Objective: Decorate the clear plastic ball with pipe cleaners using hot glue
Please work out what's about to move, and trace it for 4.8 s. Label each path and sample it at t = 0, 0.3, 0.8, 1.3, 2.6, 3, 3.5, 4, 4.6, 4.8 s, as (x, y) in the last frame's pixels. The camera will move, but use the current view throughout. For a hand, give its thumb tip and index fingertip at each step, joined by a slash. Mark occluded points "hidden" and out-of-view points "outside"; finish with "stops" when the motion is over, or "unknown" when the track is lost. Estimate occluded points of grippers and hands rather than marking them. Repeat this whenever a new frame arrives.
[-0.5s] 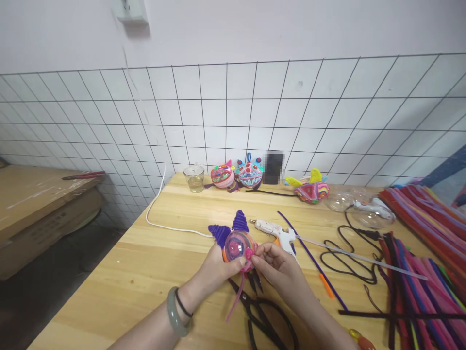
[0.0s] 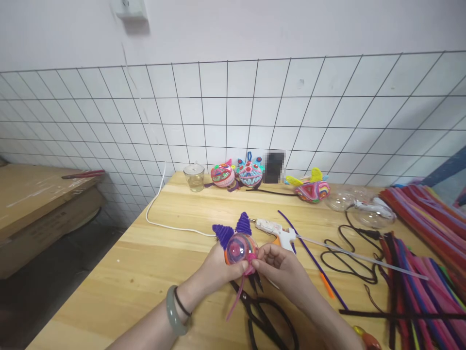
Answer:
clear plastic ball with purple pipe-cleaner ears: (240, 252) (240, 252) (240, 251) (239, 252) (230, 238) (228, 236) (236, 245) (241, 251) stops
left hand: (255, 263)/(254, 249) (255, 264)/(254, 251) (255, 264)/(254, 251) (253, 262)/(252, 248) (240, 245)/(239, 235) (228, 234)/(232, 225) (242, 248)/(239, 236) (256, 261)/(254, 246) (250, 258)/(249, 241) (253, 260)/(252, 246)
right hand: (250, 262)/(258, 264) (250, 263)/(258, 265) (251, 261)/(258, 263) (252, 259)/(257, 264) (252, 258)/(252, 271) (258, 247)/(260, 258) (254, 261)/(251, 262) (252, 258)/(254, 260) (257, 252)/(257, 256) (251, 255)/(257, 257)

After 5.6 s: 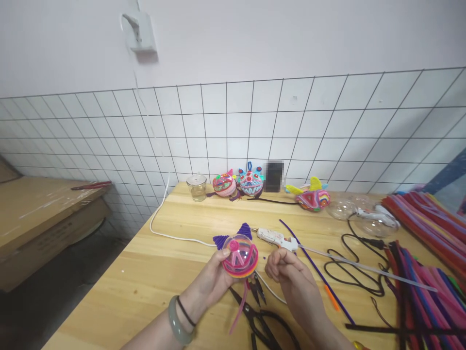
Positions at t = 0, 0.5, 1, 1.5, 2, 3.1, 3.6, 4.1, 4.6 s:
clear plastic ball with purple pipe-cleaner ears: (240, 256) (236, 251) (232, 248) (233, 247) (233, 249) (234, 248) (232, 248) (232, 248) (236, 253)
left hand: (232, 249)/(247, 247) (228, 245)/(241, 243) (226, 241)/(238, 240) (226, 242)/(239, 240) (226, 243)/(239, 240) (228, 244)/(239, 240) (229, 245)/(237, 239) (230, 246)/(238, 238) (239, 257)/(239, 243)
right hand: (277, 269)/(275, 268) (270, 259)/(272, 262) (282, 262)/(281, 264) (280, 258)/(283, 263) (270, 251)/(267, 250) (255, 263)/(254, 258) (260, 256)/(255, 256) (259, 262)/(256, 253) (263, 256)/(259, 247)

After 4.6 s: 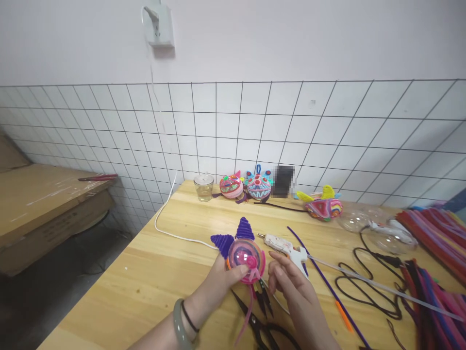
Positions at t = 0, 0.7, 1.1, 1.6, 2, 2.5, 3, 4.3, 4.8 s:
clear plastic ball with purple pipe-cleaner ears: (245, 260) (252, 266) (254, 265) (247, 257) stops
left hand: (249, 265)/(248, 249) (260, 277)/(260, 255) (248, 260)/(252, 244) (228, 241)/(248, 244) (249, 270)/(249, 245) (250, 266)/(249, 243) (253, 272)/(247, 245) (259, 278)/(242, 242) (259, 278)/(244, 245)
right hand: (275, 266)/(269, 255) (265, 274)/(258, 254) (267, 266)/(258, 254) (261, 276)/(259, 255) (261, 277)/(261, 257) (268, 273)/(266, 255) (263, 288)/(257, 273) (264, 284)/(262, 282) (247, 292)/(251, 317)

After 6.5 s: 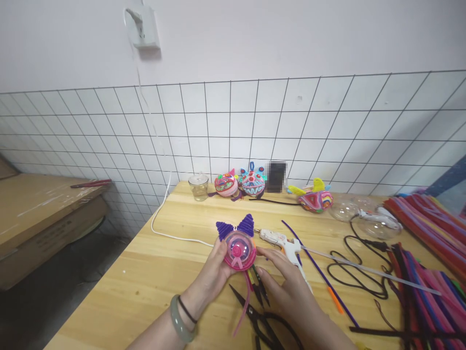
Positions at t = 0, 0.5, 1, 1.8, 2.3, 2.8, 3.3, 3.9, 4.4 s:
clear plastic ball with purple pipe-cleaner ears: (238, 250) (237, 253) (249, 269) (227, 241) (238, 255) (243, 266) (239, 258) (232, 250) (233, 252)
left hand: (227, 242)/(238, 237) (234, 244)/(236, 240) (260, 284)/(252, 249) (225, 236)/(226, 229) (240, 257)/(238, 238) (244, 268)/(247, 244) (237, 256)/(243, 241) (241, 260)/(233, 232) (235, 255)/(234, 230)
right hand: (259, 269)/(254, 251) (259, 271)/(253, 257) (261, 258)/(273, 264) (287, 245)/(290, 262) (272, 224)/(269, 217) (257, 225)/(269, 237) (295, 211)/(311, 232) (273, 250)/(264, 239) (250, 262)/(236, 250)

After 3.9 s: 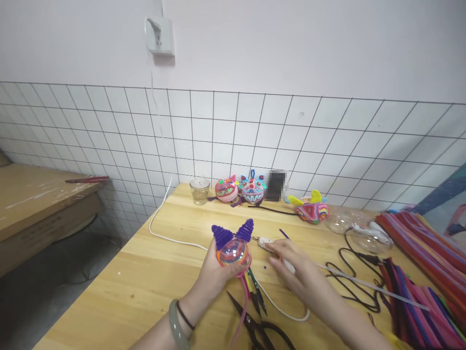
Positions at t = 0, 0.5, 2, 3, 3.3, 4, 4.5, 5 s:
left hand: (243, 266)/(234, 238) (238, 261)/(235, 235) (234, 261)/(240, 242) (233, 259)/(240, 240) (230, 255)/(240, 245) (241, 267)/(239, 240) (215, 236)/(230, 237) (228, 252)/(235, 236)
right hand: (273, 258)/(265, 247) (251, 269)/(238, 256) (246, 261)/(235, 248) (244, 262)/(236, 248) (244, 269)/(231, 264) (243, 249)/(242, 258) (288, 267)/(296, 286) (249, 248)/(238, 239)

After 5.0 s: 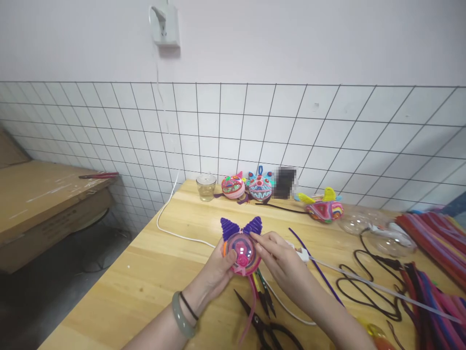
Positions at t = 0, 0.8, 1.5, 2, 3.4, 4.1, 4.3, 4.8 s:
clear plastic ball with purple pipe-cleaner ears: (242, 253) (236, 247) (237, 247) (234, 245) (239, 249) (235, 247) stops
left hand: (236, 251)/(243, 234) (224, 238)/(238, 235) (228, 242)/(236, 234) (225, 236)/(234, 234) (226, 240)/(239, 236) (216, 229)/(242, 235) stops
right hand: (258, 247)/(246, 237) (299, 270)/(305, 290) (253, 265)/(251, 255) (280, 254)/(282, 266) (249, 240)/(251, 245) (279, 229)/(278, 237) (254, 244)/(255, 241) (277, 226)/(278, 238)

